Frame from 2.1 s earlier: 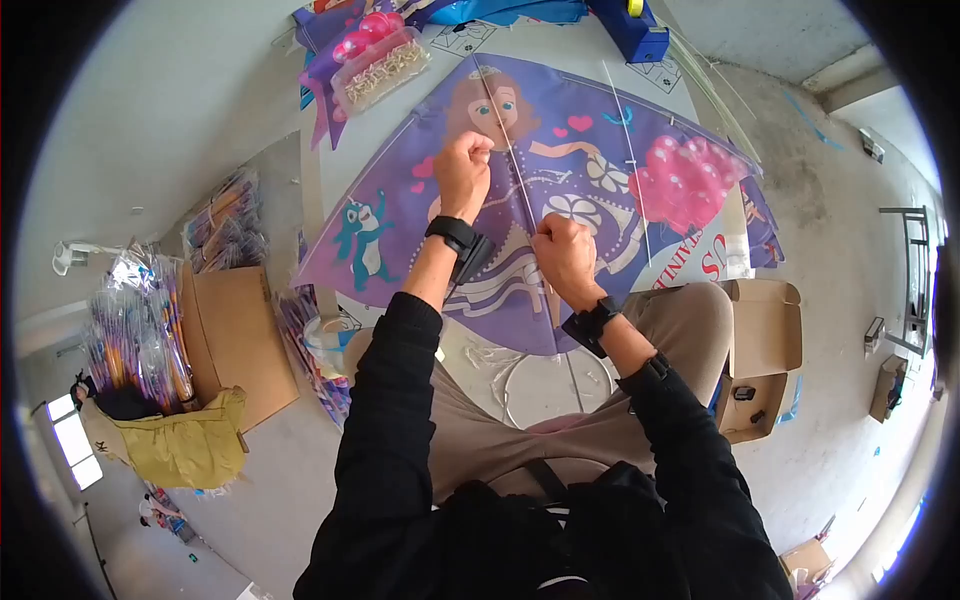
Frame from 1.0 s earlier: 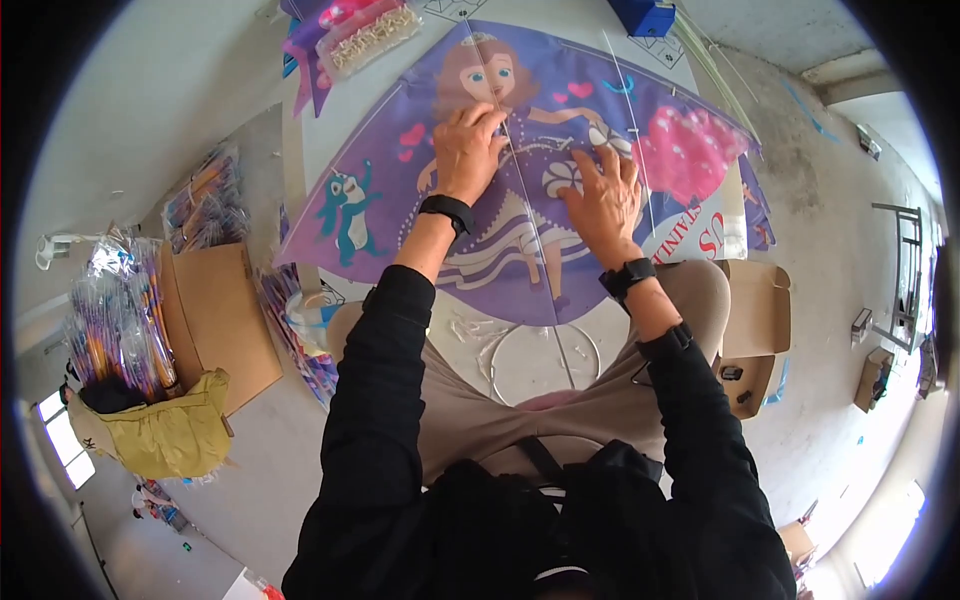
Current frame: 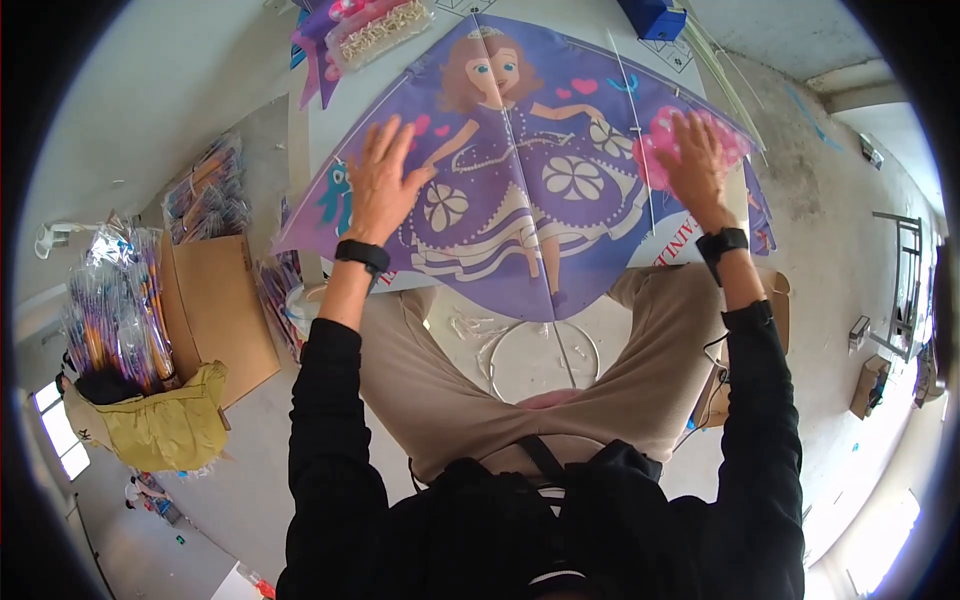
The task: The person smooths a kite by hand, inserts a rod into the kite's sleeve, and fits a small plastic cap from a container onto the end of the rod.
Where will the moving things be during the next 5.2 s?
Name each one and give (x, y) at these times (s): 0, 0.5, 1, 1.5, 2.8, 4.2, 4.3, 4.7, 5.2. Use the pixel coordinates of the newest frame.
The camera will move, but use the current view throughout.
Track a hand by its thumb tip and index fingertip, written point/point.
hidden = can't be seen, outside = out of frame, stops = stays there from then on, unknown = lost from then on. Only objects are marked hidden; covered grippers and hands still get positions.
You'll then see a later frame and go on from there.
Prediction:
left hand: (433, 171)/(412, 125) (500, 156)/(476, 94) (474, 140)/(460, 93) (513, 125)/(498, 71) (343, 258)/(331, 250) (347, 312)/(342, 311) stops
right hand: (655, 150)/(672, 111) (528, 146)/(537, 99) unknown

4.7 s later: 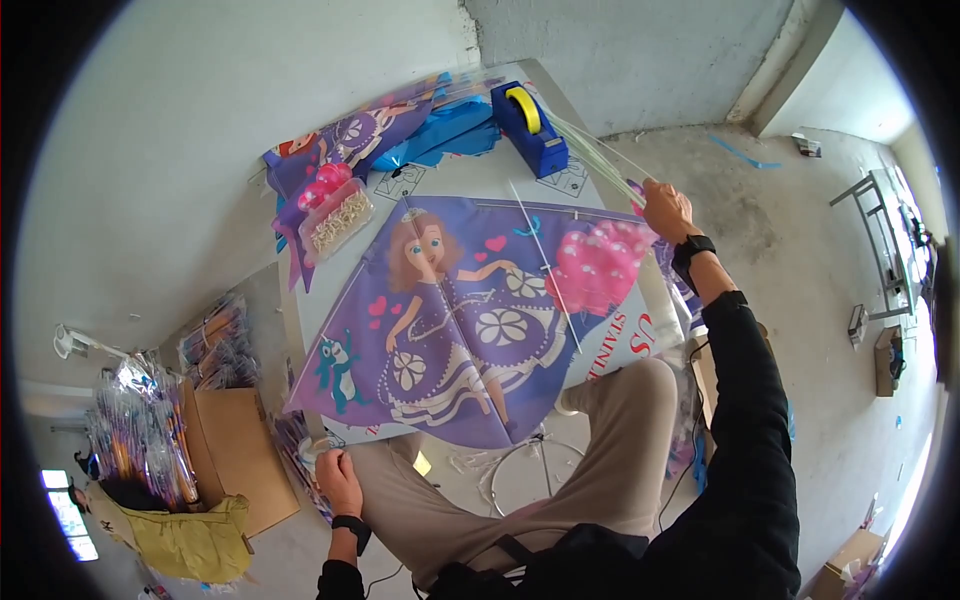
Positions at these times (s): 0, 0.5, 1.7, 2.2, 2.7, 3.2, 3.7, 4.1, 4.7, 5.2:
bundle of pale rods: (605, 165) (605, 165) (593, 152) (590, 149) (598, 151) (593, 152) (604, 177) stops
right hand: (654, 203)/(649, 198) (619, 201)/(630, 196) (585, 172)/(610, 132) (587, 146)/(592, 143) (591, 147)/(595, 144) (583, 156)/(581, 155) (667, 195)/(668, 196) (640, 199)/(640, 197) (656, 205)/(655, 202) (643, 201)/(641, 199)

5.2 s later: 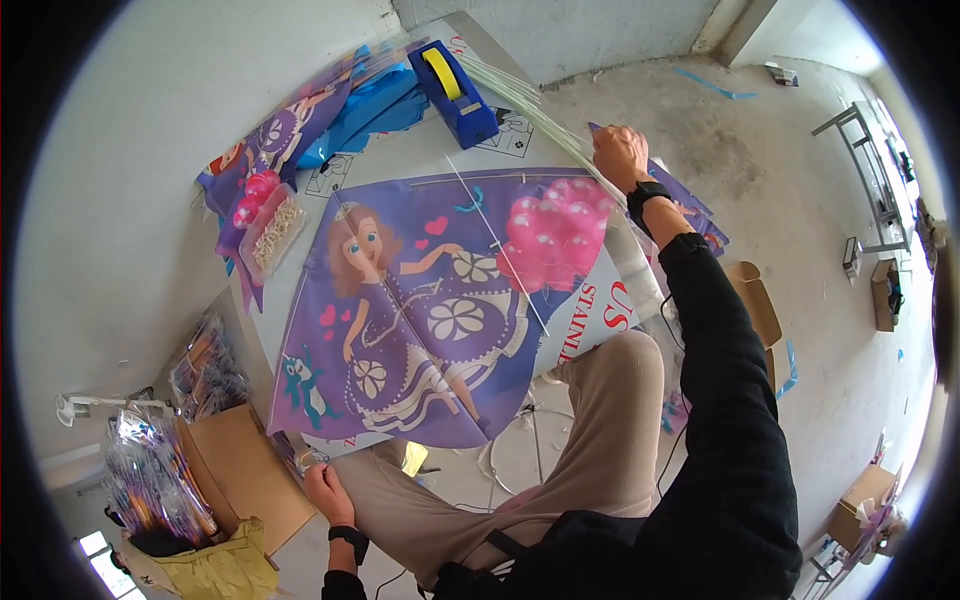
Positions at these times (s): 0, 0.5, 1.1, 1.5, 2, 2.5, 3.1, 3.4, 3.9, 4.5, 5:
thin white rod: hidden (602, 131) (710, 238) (430, 513) (369, 449) (407, 316) (402, 325) (406, 321) (388, 345) (410, 326) (400, 291)
left hand: (329, 468)/(325, 468) (328, 470)/(325, 470) (318, 474)/(316, 475) (400, 527)/(404, 500) (388, 460)/(392, 458) (361, 458)/(363, 455) (374, 460)/(375, 460) (378, 457)/(377, 459) (353, 448)/(357, 442) (245, 272)/(247, 270) (275, 234)/(277, 236)
right hand: (602, 150)/(599, 148) (633, 172)/(630, 171) (763, 360)/(760, 359) (557, 522)/(549, 513) (455, 495)/(450, 488) (426, 333)/(424, 331) (420, 339)/(418, 335) (423, 334)/(421, 329) (400, 373)/(399, 368) (476, 432)/(481, 428) (474, 407)/(478, 402)

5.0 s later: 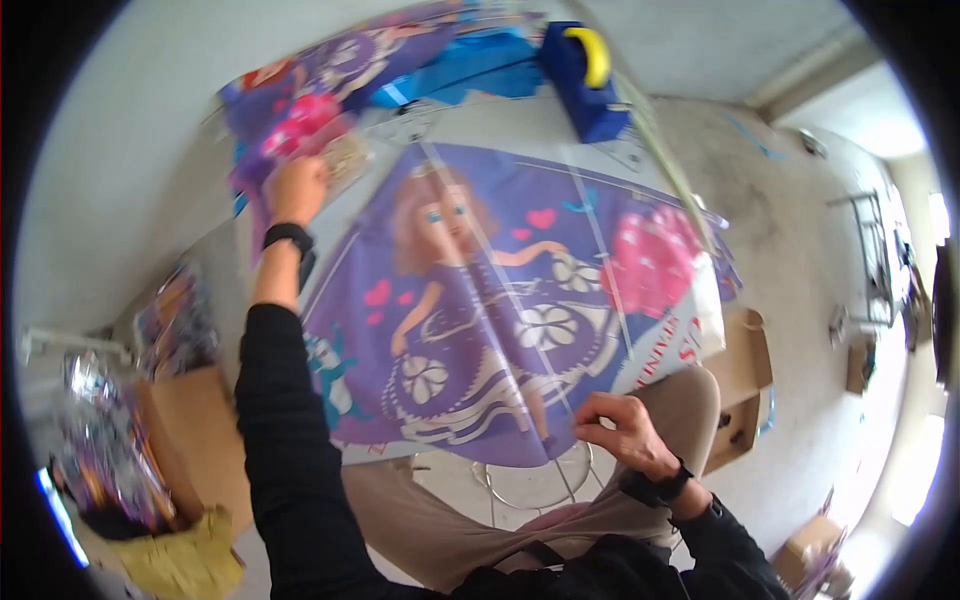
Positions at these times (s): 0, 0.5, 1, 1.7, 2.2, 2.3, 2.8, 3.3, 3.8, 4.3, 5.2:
thin white rod: (502, 285) (748, 181) (684, 172) (766, 319) (819, 369) (807, 344) (662, 151) (649, 155) (639, 166) (693, 210) hidden
thin white rod: hidden hidden hidden (740, 322) (758, 387) (758, 372) (673, 182) (676, 219) (678, 187) (717, 165) (768, 204)
left hand: (319, 174)/(319, 178) (297, 172)/(297, 171) (229, 239)/(236, 228) (382, 536)/(380, 526) (501, 568)/(504, 559) (502, 566)/(503, 557) (502, 494)/(500, 484) (536, 466)/(538, 455) (520, 473)/(520, 465) (517, 473)/(520, 466) (512, 481)/(519, 479)
right hand: (580, 432)/(582, 426) (741, 264)/(741, 255) (718, 239)/(719, 240) (763, 423)/(761, 424) (758, 471)/(753, 474) (759, 447)/(754, 450) (699, 227)/(693, 226) (699, 238)/(695, 233) (708, 246)/(705, 243) (739, 285)/(737, 282) (766, 258)/(763, 254)

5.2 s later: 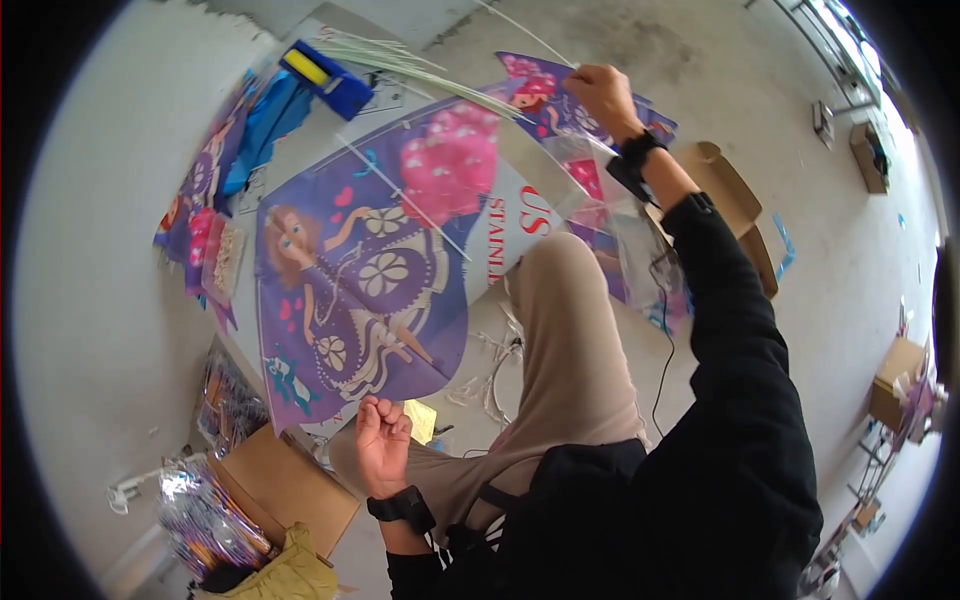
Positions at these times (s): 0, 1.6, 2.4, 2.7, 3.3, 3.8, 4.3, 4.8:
thin white rod: hidden (574, 212) (645, 190) (677, 181) (718, 176) (700, 151) (685, 143) (324, 419)
thin white rod: (528, 33) (624, 171) (659, 158) (675, 152) (720, 147) (703, 114) (704, 110) (205, 296)
small white plastic cap: hidden hidden hidden hidden hidden hidden (195, 264) (229, 476)
left hand: (367, 405)/(372, 402) (460, 417)/(465, 418) (452, 424)/(459, 422) (269, 367)/(280, 375) (217, 258)/(219, 255) (222, 259)/(224, 254) (193, 269)/(198, 269) (226, 485)/(227, 477)
right hand: (568, 82)/(570, 80) (596, 209)/(595, 213) (617, 224)/(620, 228) (665, 218)/(663, 219) (711, 240)/(709, 242) (695, 236)/(693, 238) (692, 230)/(689, 229) (446, 479)/(422, 461)

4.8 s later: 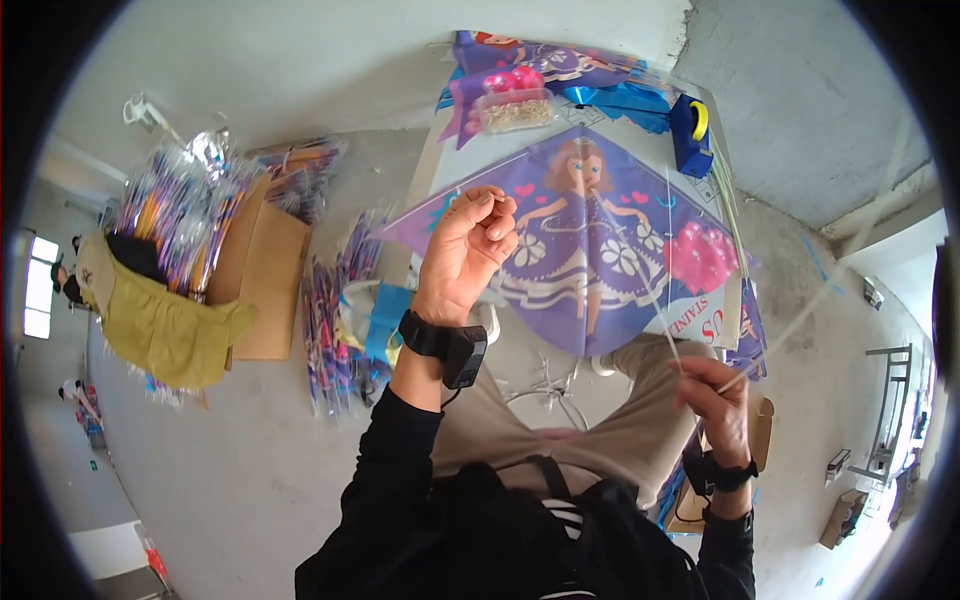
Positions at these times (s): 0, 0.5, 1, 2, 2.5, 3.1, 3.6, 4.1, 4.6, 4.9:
thin white rod: (642, 277) (503, 362) (507, 364) (496, 366) (499, 374) (496, 369) (499, 369) (499, 371) (501, 372) (512, 368)
thin white rod: (847, 255) (730, 249) (719, 276) (687, 267) (685, 272) (675, 271) (699, 270) (679, 272) (667, 275) (403, 366)
small white plastic cap: (502, 196) (417, 285) (426, 282) (410, 294) (420, 302) (420, 301) (422, 300) (423, 303) (429, 311) hidden
left hand: (483, 195)/(494, 195) (409, 292)/(415, 283) (419, 282)/(428, 287) (404, 300)/(412, 292) (416, 309)/(423, 298) (414, 307)/(423, 296) (417, 307)/(421, 296) (417, 309)/(424, 300) (415, 312)/(422, 308) (418, 316)/(426, 309)
right hand: (690, 382)/(679, 362) (588, 447)/(572, 433) (586, 447)/(569, 432) (580, 445)/(562, 433) (580, 447)/(560, 433) (578, 443)/(559, 431) (581, 445)/(562, 432) (578, 444)/(561, 431) (583, 445)/(568, 431) (587, 438)/(576, 425)

